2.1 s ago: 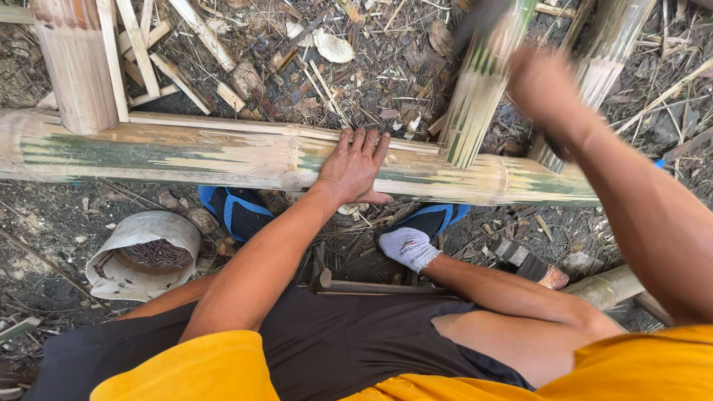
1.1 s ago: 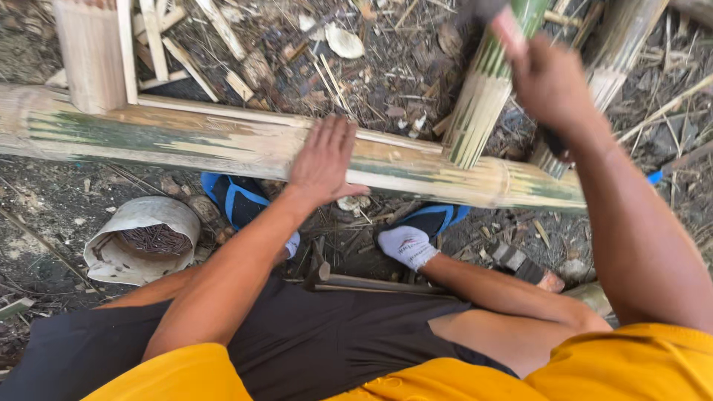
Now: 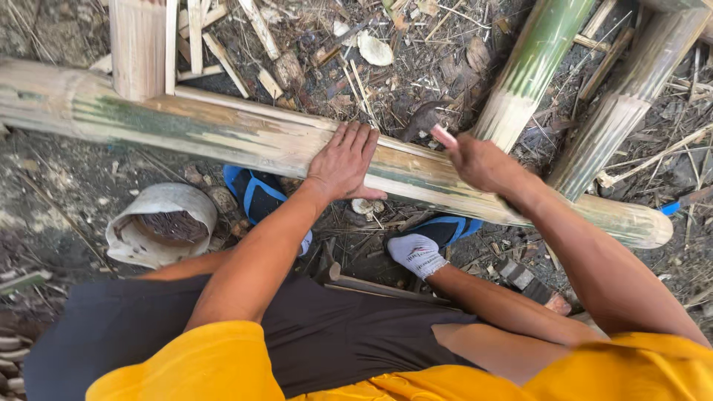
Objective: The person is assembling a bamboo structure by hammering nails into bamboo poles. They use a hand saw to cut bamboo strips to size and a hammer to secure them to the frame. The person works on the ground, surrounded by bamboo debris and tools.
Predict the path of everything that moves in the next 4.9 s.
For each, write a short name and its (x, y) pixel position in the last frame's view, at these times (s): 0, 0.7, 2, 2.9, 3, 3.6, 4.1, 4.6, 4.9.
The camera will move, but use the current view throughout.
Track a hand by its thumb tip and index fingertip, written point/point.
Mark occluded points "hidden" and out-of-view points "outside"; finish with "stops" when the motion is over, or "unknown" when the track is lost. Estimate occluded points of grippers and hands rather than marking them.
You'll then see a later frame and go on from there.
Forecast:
claw hammer with red and black handle: (459, 150) (459, 146) (517, 23) (430, 12) outside (347, 95) (375, 33) (363, 15) (317, 75)
left hand: (386, 198)/(370, 128) (388, 202)/(371, 131) (335, 183)/(314, 123) (344, 200)/(339, 134) (345, 198)/(337, 133) (347, 195)/(338, 132) (347, 197)/(340, 132) (351, 191)/(344, 126) (349, 182)/(342, 122)
right hand: (444, 146)/(455, 151) (451, 145)/(464, 146) (475, 32)/(475, 38) outside/(418, 3) outside (332, 98)/(337, 88) (362, 24)/(365, 33) (333, 26)/(345, 31) (306, 83)/(321, 78)

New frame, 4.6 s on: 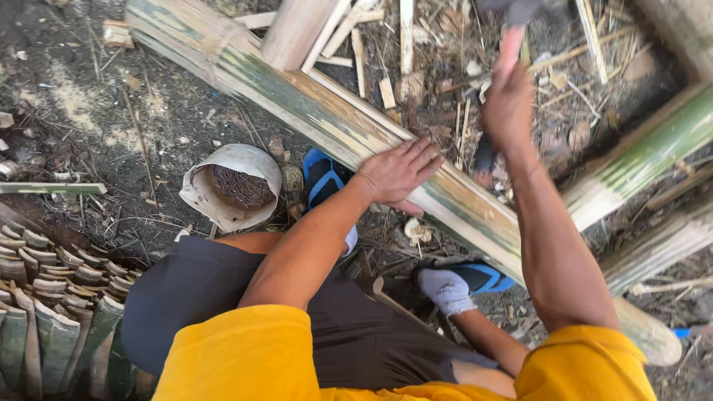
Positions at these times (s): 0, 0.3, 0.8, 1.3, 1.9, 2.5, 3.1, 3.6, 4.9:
claw hammer with red and black handle: (505, 72) (443, 106) (431, 81) (396, 67) stops
long thin bamboo strip: hidden hidden hidden outside outside outside (677, 29) (653, 102) outside
left hand: (421, 215)/(436, 156) (421, 206)/(435, 152) (219, 61)/(200, 40) (156, 136)/(146, 130) (32, 137)/(39, 124) (40, 156)/(18, 154) (233, 73)/(274, 48) outside/(590, 11) outside
right hand: (477, 72)/(478, 79) (434, 110)/(443, 110) (415, 87)/(440, 53) (321, 141)/(305, 110) (318, 138)/(300, 103) (366, 160)/(359, 136) (712, 172)/outside (711, 201)/outside outside

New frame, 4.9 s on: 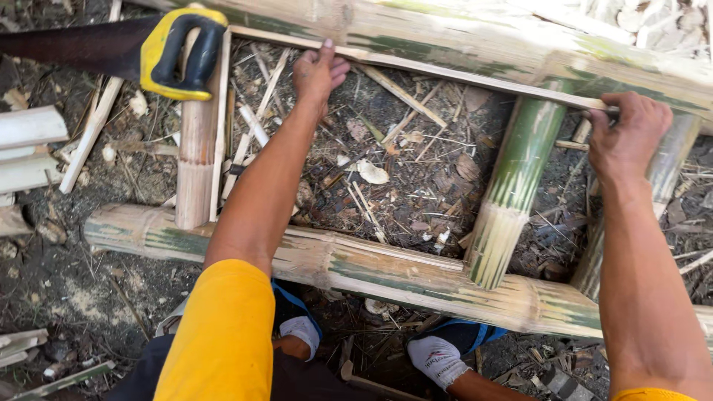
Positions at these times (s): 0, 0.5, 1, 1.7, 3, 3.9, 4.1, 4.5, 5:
hand saw with yellow and black handle: (117, 50) (117, 50) (117, 50) (117, 50) (196, 46) (170, 85) (219, 168) (246, 200) (239, 201)
long thin bamboo strip: (418, 67) (408, 58) (418, 54) (414, 54) (36, 233) (149, 262) (154, 264) (153, 265) (160, 262)
left hand: (333, 40)/(337, 54) (501, 90)/(514, 67) (505, 87)/(503, 72) (511, 85)/(506, 70) (125, 43)/(125, 58) (142, 215)/(138, 203) (148, 211)/(158, 202) (147, 213)/(157, 204) (149, 212)/(162, 210)
right hand: (598, 121)/(605, 115) (576, 100)/(593, 89) (574, 100)/(591, 90) (576, 97)/(594, 86) (370, 24)/(374, 1) (151, 174)/(146, 157) (193, 240)/(186, 230) (219, 254)/(213, 246) (235, 258)/(229, 251)

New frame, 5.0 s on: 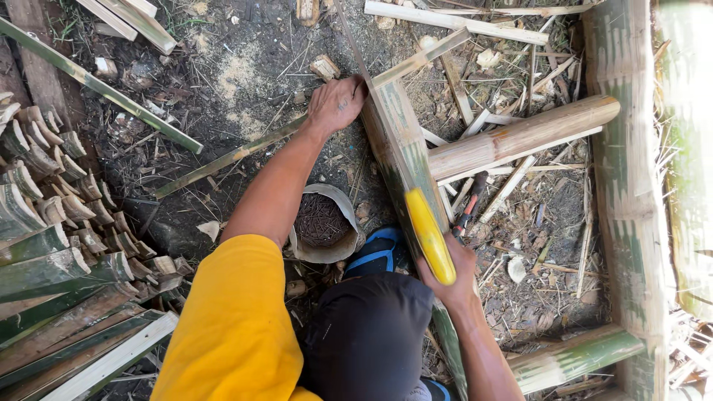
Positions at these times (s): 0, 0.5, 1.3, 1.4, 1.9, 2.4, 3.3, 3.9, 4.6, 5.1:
hand saw with yellow and black handle: (401, 173) (389, 136) (410, 171) (384, 116) (422, 196) (417, 193) (434, 227) (446, 170) (428, 229) (420, 212)
long thin bamboo strip: (306, 120) (312, 118) (311, 116) (314, 119) (309, 114) (308, 114) (292, 127) (272, 139) (261, 147) (260, 146)
short bamboo strip offcut: hidden hidden hidden hidden hidden hidden (418, 48) (394, 54) stops
left hand: (360, 84)/(359, 92) (364, 82)/(363, 90) (356, 79)/(357, 84) (360, 83)/(357, 92) (357, 75)/(354, 88) (355, 70)/(352, 82) (350, 69)/(351, 93) (355, 80)/(354, 75) (351, 78)/(352, 83) (353, 75)/(352, 77)
right hand: (422, 254)/(430, 248) (410, 223)/(421, 215) (433, 262)/(438, 247) (409, 204)/(421, 198) (447, 286)/(451, 279) (445, 295)/(455, 293) (472, 334)/(478, 318) (452, 266)/(455, 263) (465, 334)/(470, 322) (448, 308)/(453, 301)

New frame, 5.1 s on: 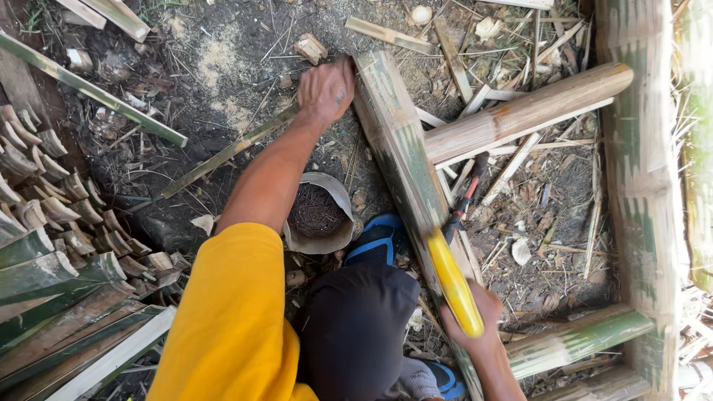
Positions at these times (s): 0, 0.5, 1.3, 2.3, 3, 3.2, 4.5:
claw hammer with red and black handle: (463, 202) (463, 202) (463, 202) (463, 202) (463, 202) (463, 202) (456, 322)
hand saw with yellow and black handle: (414, 200) (402, 115) (416, 194) (394, 163) (364, 68) (474, 89) hidden
long thin bamboo strip: (251, 138) (241, 138) (218, 93) (253, 121) (256, 118) (257, 118) (435, 240)
left hand: (343, 62)/(342, 64) (336, 58)/(336, 64) (149, 92)/(157, 87) (348, 66)/(343, 71) (346, 62)/(347, 60) (347, 71)/(346, 51) (429, 272)/(457, 286)
right hand: (444, 296)/(448, 289) (419, 200)/(427, 192) (427, 313)/(438, 304) (414, 258)/(421, 250) (387, 157)/(396, 147) (455, 165)/(462, 165) (446, 316)/(460, 315)

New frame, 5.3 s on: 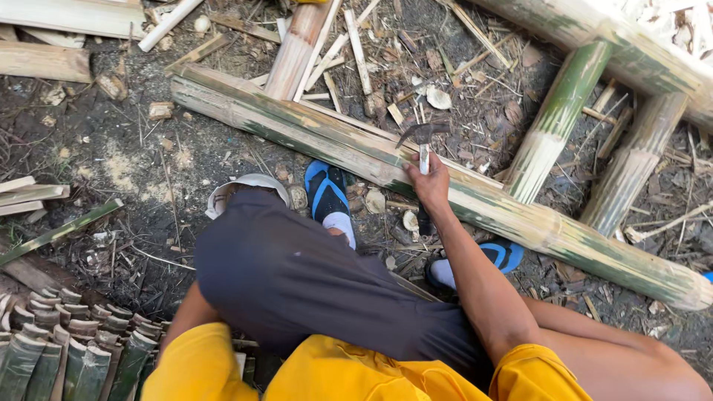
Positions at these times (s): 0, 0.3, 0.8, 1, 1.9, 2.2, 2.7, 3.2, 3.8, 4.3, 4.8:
claw hammer with red and black handle: (424, 167) (424, 168) (428, 168) (441, 160) (428, 184) (428, 190) (422, 201) (422, 197) (436, 187) (419, 201) (427, 204)
long thin bamboo strip: (340, 131) (335, 133) (334, 125) (329, 121) (330, 122) (333, 129) stops
left hand: (264, 201)/(265, 198) (229, 142)/(230, 141) (394, 149)/(395, 147) (391, 150)/(393, 147) (393, 154)/(392, 151) (389, 160)/(391, 152) (377, 161)/(387, 145) (247, 199)/(242, 195) (248, 176)/(245, 162) (241, 175)/(240, 172) (331, 139)/(334, 132)
right hand: (406, 166)/(414, 163) (402, 165)/(418, 164) (407, 162)/(424, 162) (429, 177)/(444, 160) (426, 200)/(433, 195) (424, 206)/(432, 201) (420, 215)/(428, 211) (420, 213)/(428, 210) (430, 225)/(435, 215) (423, 228)/(427, 206) (426, 220)/(435, 218)

